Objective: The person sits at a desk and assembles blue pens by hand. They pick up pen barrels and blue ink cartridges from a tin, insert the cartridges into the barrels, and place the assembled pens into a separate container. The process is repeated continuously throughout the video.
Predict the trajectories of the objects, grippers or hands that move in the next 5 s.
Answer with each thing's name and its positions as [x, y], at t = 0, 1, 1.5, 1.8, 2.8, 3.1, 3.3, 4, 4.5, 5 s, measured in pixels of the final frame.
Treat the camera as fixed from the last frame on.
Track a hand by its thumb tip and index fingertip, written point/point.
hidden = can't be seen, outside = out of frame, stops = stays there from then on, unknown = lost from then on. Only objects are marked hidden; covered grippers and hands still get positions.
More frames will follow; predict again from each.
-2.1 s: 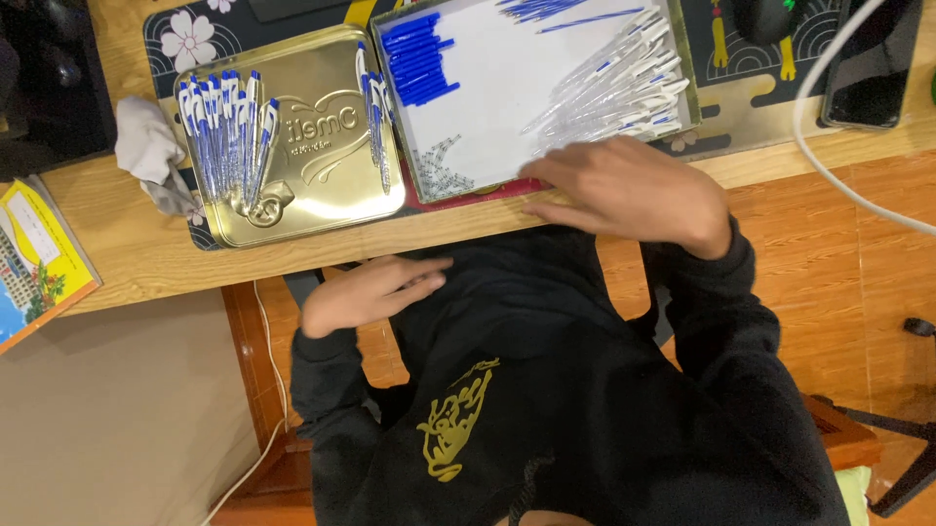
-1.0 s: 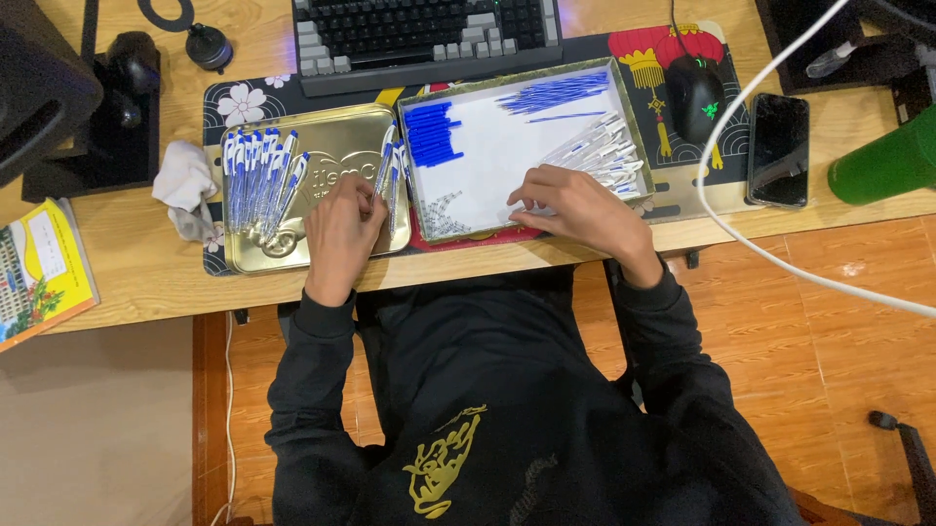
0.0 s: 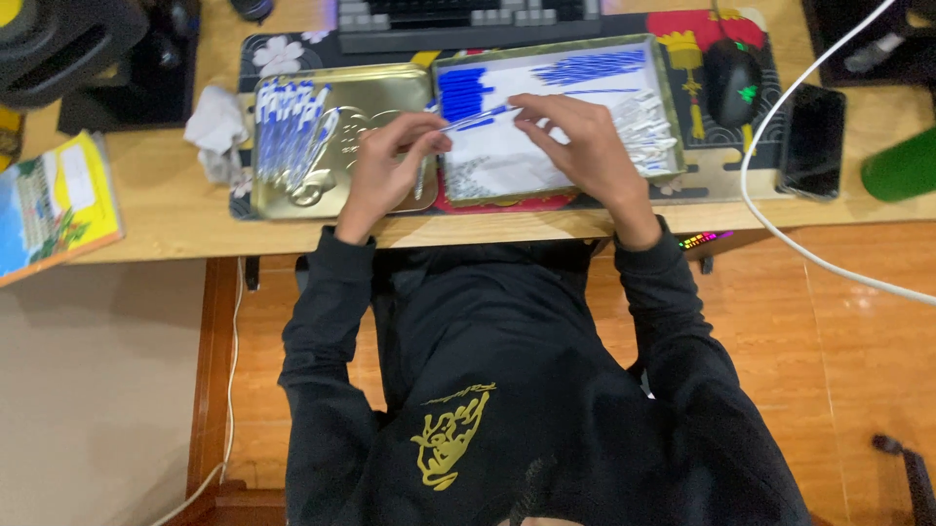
clear pen barrel with white clip: [465, 124] [479, 125] [493, 98] [497, 94] [501, 101] [498, 108] [500, 109] [487, 119] [472, 122] [470, 114]
left hand: [441, 136]/[448, 126] [468, 140]/[482, 131] [468, 133]/[491, 123] [471, 129]/[498, 122] [486, 147]/[497, 162] [488, 154]/[496, 165] [490, 155]/[489, 172] [460, 126]/[473, 121] [441, 119]/[456, 127] [437, 115]/[454, 128]
right hand: [517, 131]/[508, 103] [522, 125]/[511, 107] [515, 142]/[498, 141] [513, 143]/[498, 144] [510, 147]/[500, 149] [505, 151]/[500, 157] [505, 151]/[507, 160] [549, 122]/[539, 104] [526, 134]/[522, 119] [518, 119]/[517, 110]

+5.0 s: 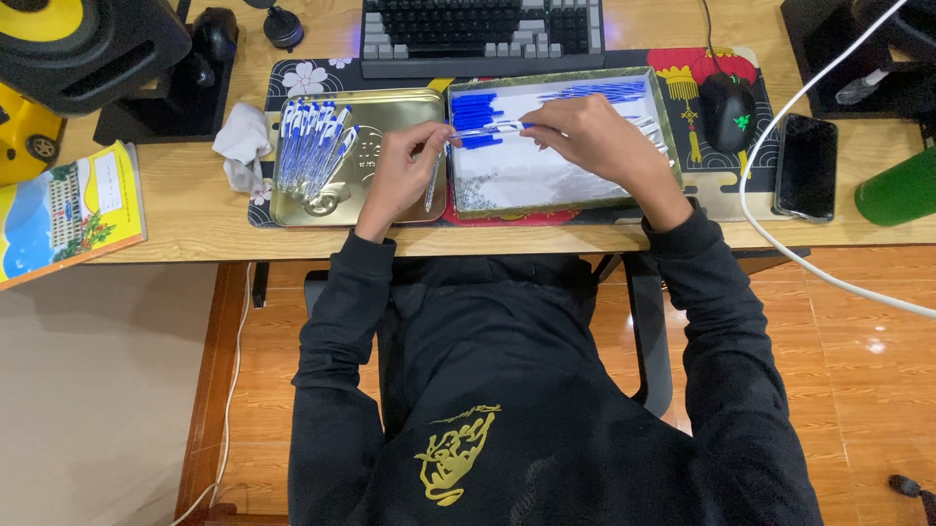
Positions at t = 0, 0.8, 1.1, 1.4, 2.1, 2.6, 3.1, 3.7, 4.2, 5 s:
clear pen barrel with white clip: [480, 131] [434, 101] [443, 106] [447, 111] [447, 113] [448, 113] [449, 116] [446, 117] [446, 117] [435, 106]
left hand: [450, 129]/[464, 143] [398, 109]/[418, 136] [405, 114]/[422, 137] [412, 114]/[428, 143] [414, 117]/[432, 142] [417, 118]/[434, 140] [419, 118]/[433, 142] [415, 118]/[432, 140] [415, 120]/[431, 139] [405, 114]/[423, 131]
right hand: [525, 136]/[523, 127] [508, 118]/[509, 107] [484, 108]/[492, 98] [483, 89]/[480, 88] [488, 97]/[478, 89] [515, 90]/[523, 96] [489, 103]/[478, 93] [480, 150]/[486, 139] [484, 130]/[483, 129] [473, 100]/[466, 83]

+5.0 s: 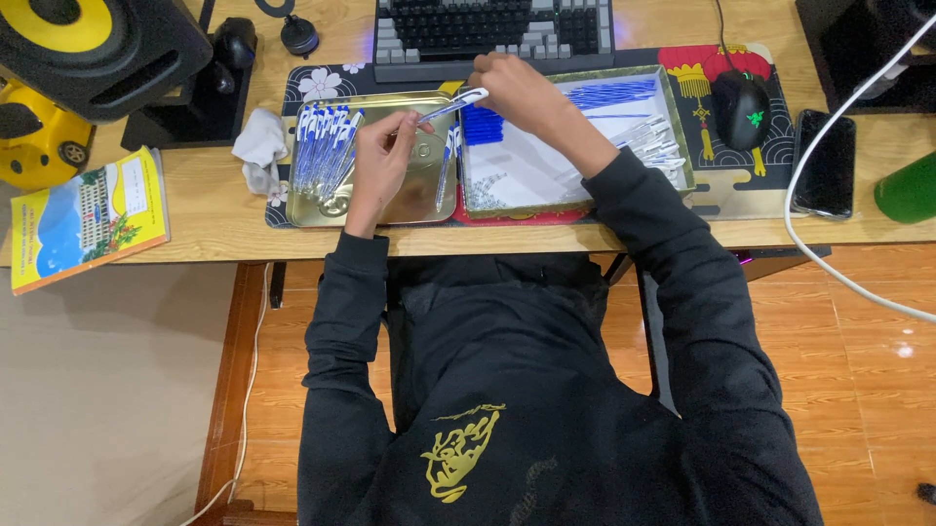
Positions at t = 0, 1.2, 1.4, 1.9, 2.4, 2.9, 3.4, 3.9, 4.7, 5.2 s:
clear pen barrel with white clip: [446, 108] [466, 141] [464, 142] [461, 144] [460, 153] [462, 158] [454, 155] [452, 152] [438, 164] [435, 163]
thin blue ink cartridge: hidden hidden hidden hidden hidden [517, 178] [517, 177] [517, 175] [515, 188] [562, 130]
left hand: [416, 116]/[434, 133] [443, 140]/[454, 135] [441, 142]/[452, 136] [447, 148]/[454, 137] [450, 152]/[451, 134] [450, 154]/[449, 137] [443, 151]/[442, 136] [437, 144]/[434, 133] [428, 141]/[427, 137] [423, 143]/[425, 138]
right hand: [484, 102]/[477, 86] [513, 147]/[501, 138] [511, 151]/[499, 145] [511, 155]/[499, 152] [503, 181]/[494, 176] [504, 180]/[497, 170] [500, 182]/[483, 171] [514, 177]/[499, 173] [522, 197]/[509, 191] [568, 134]/[559, 130]

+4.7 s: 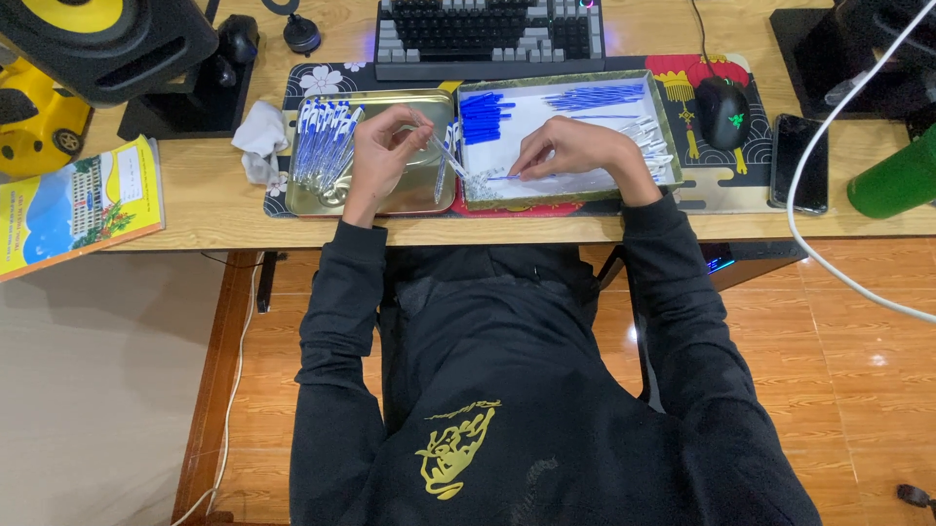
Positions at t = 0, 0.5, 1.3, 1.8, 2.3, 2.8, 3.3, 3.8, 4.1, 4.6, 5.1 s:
clear pen barrel with white clip: [442, 149] [439, 148] [438, 149] [451, 152] [454, 159] [544, 148] [603, 160] [610, 158] [610, 158] hidden hidden
clear pen barrel with white clip: [442, 168] [442, 168] [442, 168] [442, 168] [442, 168] [442, 168] [442, 162] [433, 163] [431, 164] [411, 145] [461, 142]
thin blue ink cartridge: [515, 177] [558, 125] [588, 115] [578, 99] hidden hidden hidden hidden hidden hidden hidden
left hand: [433, 126]/[432, 123] [429, 128]/[430, 124] [431, 128]/[432, 124] [437, 134]/[432, 124] [444, 147]/[435, 132] [431, 126]/[438, 124] [444, 163]/[446, 146] [440, 173]/[439, 147] [439, 170]/[436, 150] [417, 147]/[419, 139] [466, 143]/[471, 120]
right hand: [522, 186]/[509, 180] [565, 128]/[556, 124] [584, 113]/[584, 113] [587, 99]/[579, 97] [473, 166]/[461, 153] [555, 151]/[548, 146] [608, 167]/[602, 156] [614, 159]/[608, 154] [612, 160]/[606, 155] [621, 136]/[611, 129] [529, 158]/[520, 154]

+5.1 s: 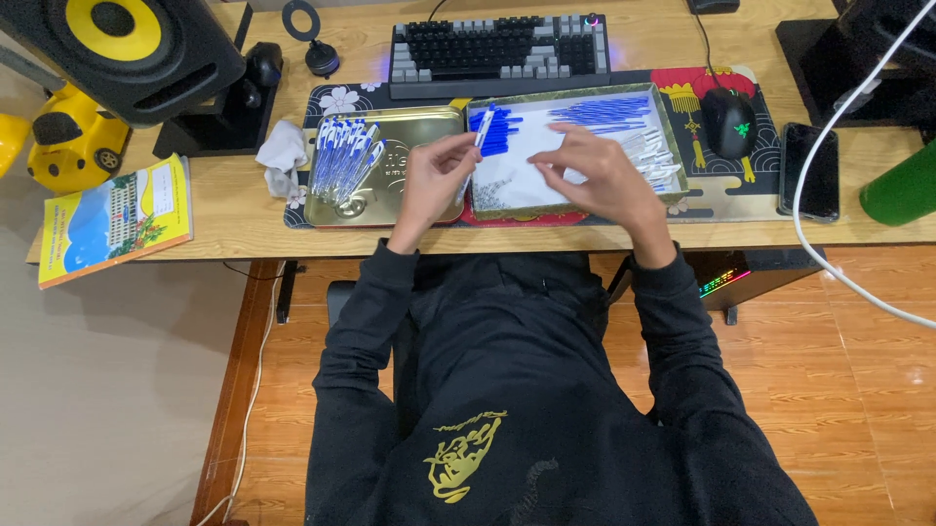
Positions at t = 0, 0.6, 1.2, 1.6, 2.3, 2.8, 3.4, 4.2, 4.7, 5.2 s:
clear pen barrel with white clip: [471, 155] [492, 165] [489, 165] [480, 171] [435, 161] [435, 163] [442, 160] stops
blue pen plunger: hidden hidden hidden hidden [507, 176] [518, 144] [505, 117] hidden hidden hidden
thin blue ink cartridge: hidden hidden hidden hidden hidden hidden hidden hidden [485, 173] [517, 173]
left hand: [476, 155]/[480, 134] [497, 169]/[498, 143] [498, 173]/[500, 149] [485, 170]/[501, 159] [434, 161]/[451, 165] [435, 162]/[450, 166] [443, 159]/[457, 160] [450, 165]/[465, 157] [438, 171]/[464, 174] [431, 174]/[457, 175]
right hand: [536, 169]/[528, 165] [503, 203]/[488, 198] [504, 203]/[503, 209] [521, 168]/[508, 160] [523, 174]/[512, 169] [534, 146]/[523, 140] [515, 119]/[513, 112] [476, 172]/[459, 167] [500, 182]/[488, 180] [532, 176]/[521, 174]

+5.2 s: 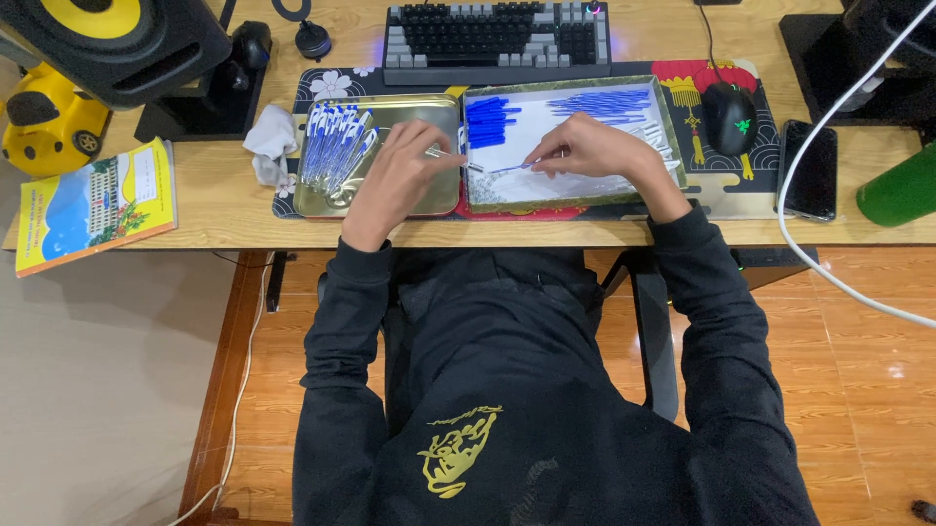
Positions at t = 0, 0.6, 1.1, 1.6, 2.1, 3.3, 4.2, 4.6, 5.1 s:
clear pen barrel with white clip: [448, 158] [432, 148] [434, 148] [434, 147] [432, 146] [446, 147] [631, 156] hidden hidden
thin blue ink cartridge: [519, 167] [532, 141] [539, 186] [525, 178] [497, 169] [597, 98] hidden hidden hidden
left hand: [431, 166]/[458, 168] [411, 150]/[443, 141] [424, 153]/[445, 150] [422, 153]/[444, 149] [422, 151]/[441, 149] [442, 155]/[457, 136] [467, 152]/[475, 143] [431, 135]/[442, 125] [389, 154]/[387, 129]
right hand: [534, 171]/[523, 167] [542, 147]/[542, 143] [551, 185]/[549, 180] [543, 178]/[541, 173] [506, 177]/[501, 172] [613, 91]/[613, 88] [630, 161]/[619, 156] [654, 173]/[642, 159] [648, 170]/[642, 160]

